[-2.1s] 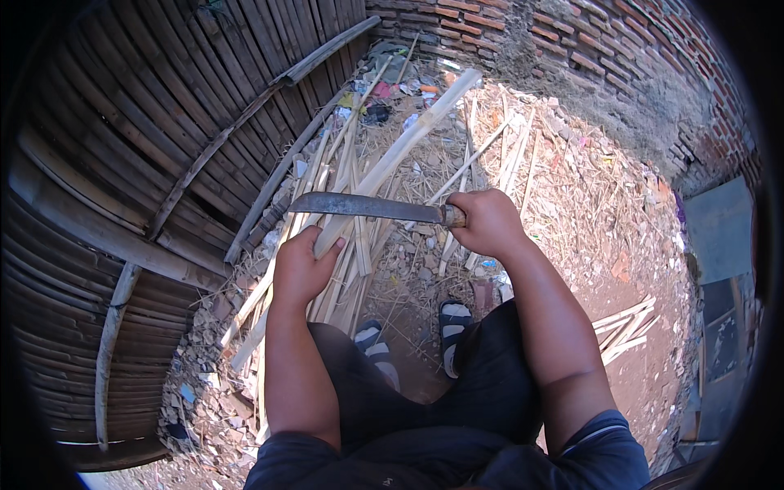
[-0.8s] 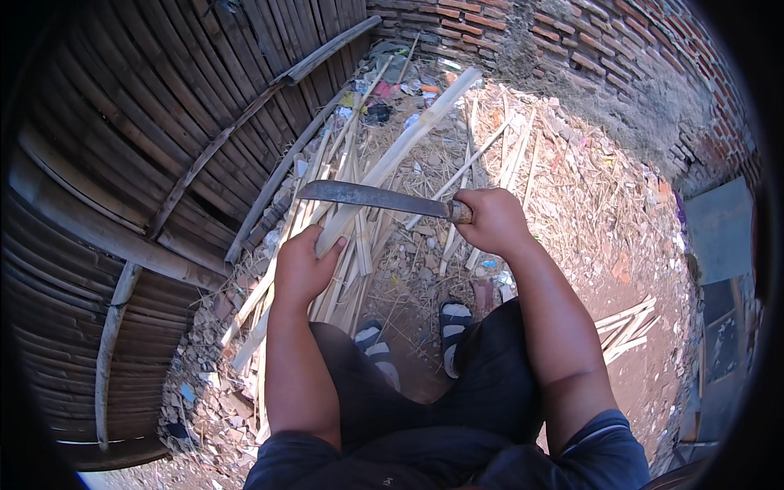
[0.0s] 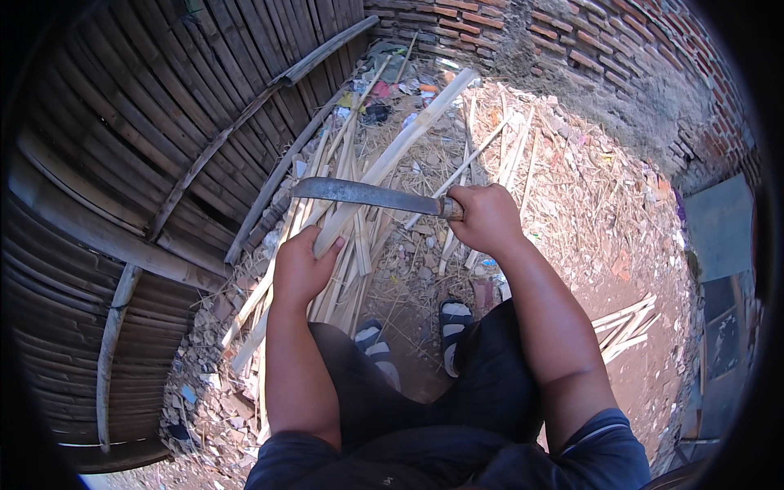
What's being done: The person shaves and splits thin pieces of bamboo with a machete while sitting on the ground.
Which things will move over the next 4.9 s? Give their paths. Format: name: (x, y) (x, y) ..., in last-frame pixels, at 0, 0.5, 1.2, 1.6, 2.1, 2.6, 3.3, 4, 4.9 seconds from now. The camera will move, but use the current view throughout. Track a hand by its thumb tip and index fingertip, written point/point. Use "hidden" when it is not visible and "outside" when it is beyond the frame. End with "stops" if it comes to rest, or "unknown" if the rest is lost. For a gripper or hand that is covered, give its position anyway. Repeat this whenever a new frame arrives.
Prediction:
machete with wooden handle: (386, 197) (412, 163) (421, 149) (391, 192) (392, 191) (442, 131) (433, 144) (437, 139) (395, 196)
right hand: (455, 217)/(455, 201) (472, 202)/(475, 188) (476, 199)/(479, 181) (459, 214)/(458, 196) (461, 214)/(459, 197) (490, 189)/(494, 173) (479, 197)/(485, 178) (484, 196)/(488, 178) (465, 216)/(461, 198)

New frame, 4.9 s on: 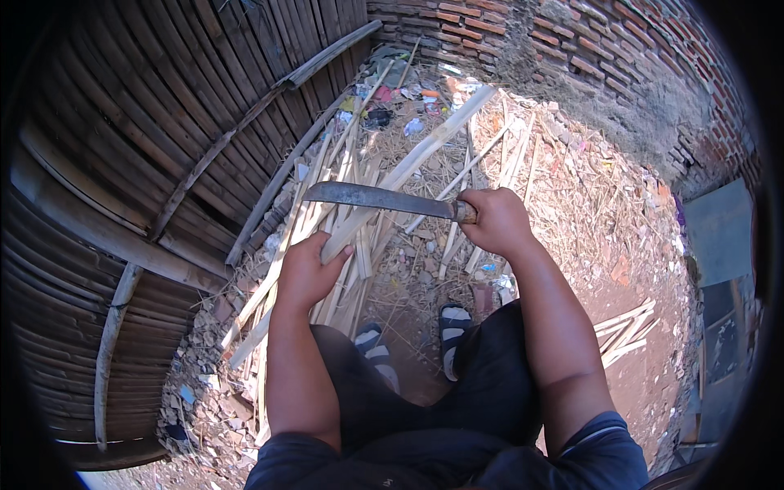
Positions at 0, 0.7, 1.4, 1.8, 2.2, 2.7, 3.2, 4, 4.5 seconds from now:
machete with wooden handle: (397, 201) (390, 204) (386, 203) (451, 135) (415, 185) (459, 180) (501, 158) (489, 164) (440, 167)
long flat bamboo strip: (363, 213) (360, 216) (359, 216) (363, 205) (372, 198) (421, 195) (449, 196) (421, 199) (394, 191)
left hand: (350, 249)/(335, 244) (349, 250)/(335, 245) (348, 250)/(335, 247) (348, 247)/(334, 245) (360, 238)/(339, 234) (419, 217)/(392, 211) (459, 210)/(435, 199) (419, 222)/(397, 215) (376, 227)/(355, 221)
right hand: (466, 221)/(462, 203) (461, 219)/(458, 202) (456, 219)/(456, 206) (491, 194)/(497, 177) (481, 215)/(484, 200) (516, 224)/(517, 206) (534, 219)/(540, 211) (521, 219)/(525, 208) (503, 209)/(505, 193)

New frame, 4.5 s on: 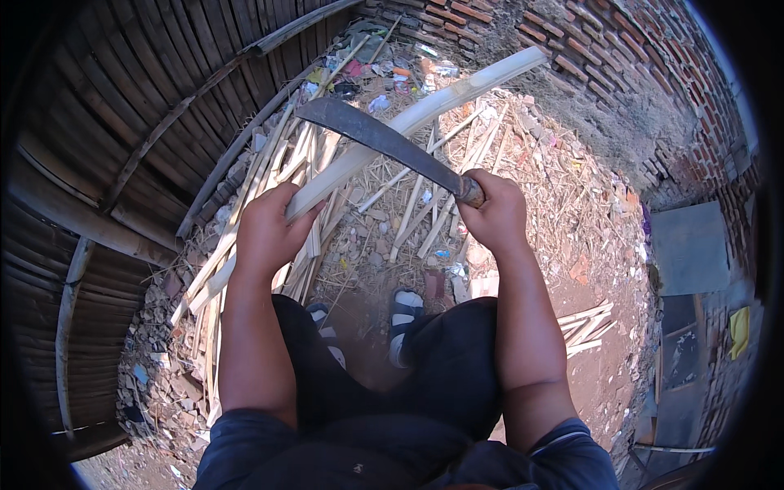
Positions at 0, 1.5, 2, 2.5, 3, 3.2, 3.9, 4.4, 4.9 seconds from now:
machete with wooden handle: (396, 146) (411, 133) (387, 142) (382, 157) (359, 191) (430, 124) (409, 132) (412, 135) (416, 132)
long flat bamboo strip: (343, 168) (338, 173) (338, 175) (335, 177) (339, 173) (328, 178) (332, 177) stops
right hand: (460, 196)/(464, 179) (458, 197)/(465, 178) (444, 203)/(448, 183) (443, 207)/(447, 189) (432, 217)/(436, 197) (460, 194)/(468, 181) (456, 201)/(461, 183) (448, 201)/(455, 186) (447, 198)/(456, 187)

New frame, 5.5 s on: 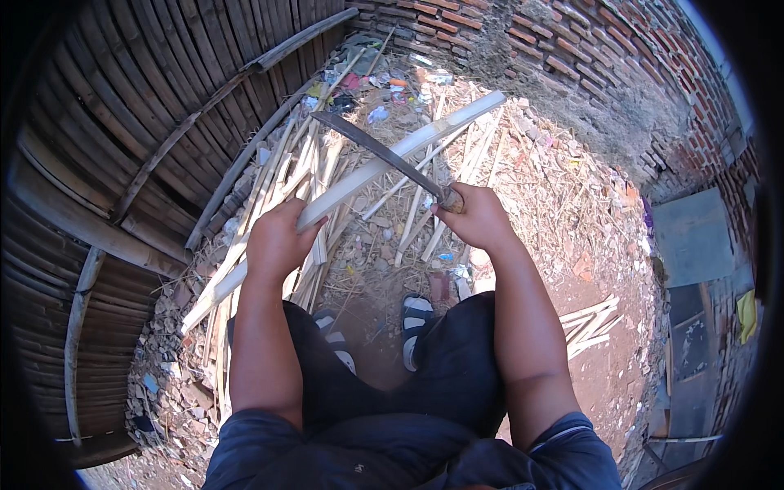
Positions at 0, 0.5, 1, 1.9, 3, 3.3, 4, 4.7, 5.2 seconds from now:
machete with wooden handle: (392, 158) (390, 164) (391, 165) (395, 158) (366, 174) (373, 170) (393, 158) (374, 172) (432, 135)
long flat bamboo strip: (344, 187) (346, 192) (343, 195) (341, 196) (348, 191) (349, 196) (350, 205) (344, 194) (344, 196)
left hand: (326, 222)/(305, 214) (327, 225)/(307, 217) (326, 227)/(304, 219) (323, 231)/(303, 226) (327, 222)/(317, 220) (333, 236)/(316, 232) (336, 246)/(316, 241) (330, 236)/(308, 233) (332, 240)/(309, 233)
right hand: (433, 213)/(444, 196) (433, 213)/(442, 196) (435, 213)/(443, 197) (443, 207)/(451, 189) (424, 213)/(429, 193) (424, 217)/(427, 196) (435, 206)/(444, 191) (434, 209)/(439, 188) (456, 190)/(468, 181)

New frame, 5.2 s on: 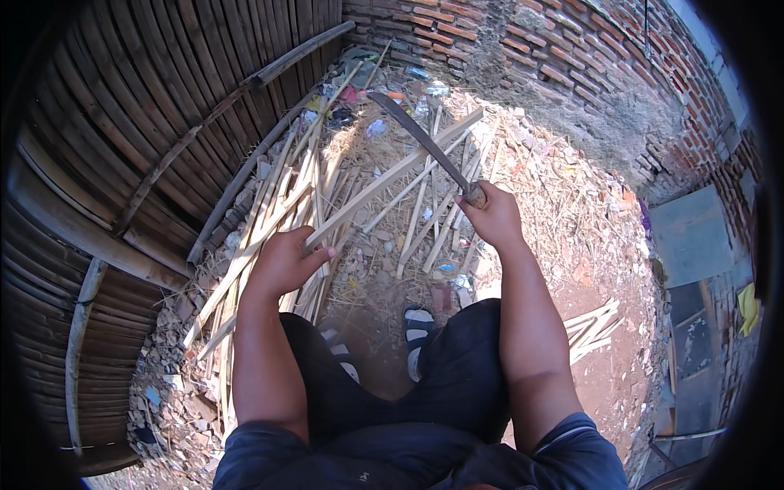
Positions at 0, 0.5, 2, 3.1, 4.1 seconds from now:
machete with wooden handle: (432, 148) (408, 159) (371, 196) (398, 167) (394, 160)
long flat bamboo strip: (348, 209) (345, 206) (345, 211) (349, 213) (337, 197)
right hand: (456, 202)/(469, 193) (443, 210)/(454, 195) (431, 227)/(434, 207) (441, 214)/(450, 199) (442, 213)/(449, 193)

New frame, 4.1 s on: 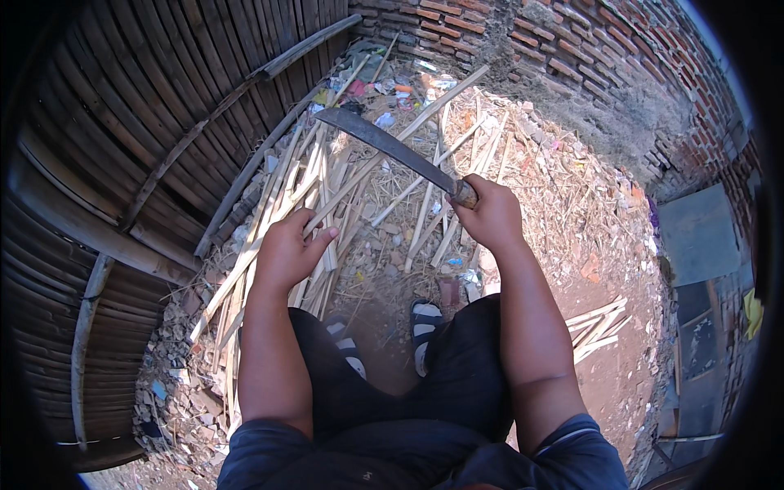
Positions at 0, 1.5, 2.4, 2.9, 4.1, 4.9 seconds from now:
machete with wooden handle: (402, 153) (444, 127) (393, 164) (437, 131) (412, 154) (395, 164)
long flat bamboo strip: (344, 190) (348, 198) (355, 200) stops
left hand: (336, 233)/(316, 225) (339, 238)/(319, 231) (347, 244)/(325, 238) (348, 242)/(326, 238) (346, 247)/(327, 239) (350, 262)/(328, 244)
right hand: (450, 206)/(457, 186) (465, 188)/(477, 181) (448, 207)/(453, 191) (464, 190)/(473, 185) (452, 199)/(464, 187) (446, 210)/(452, 193)

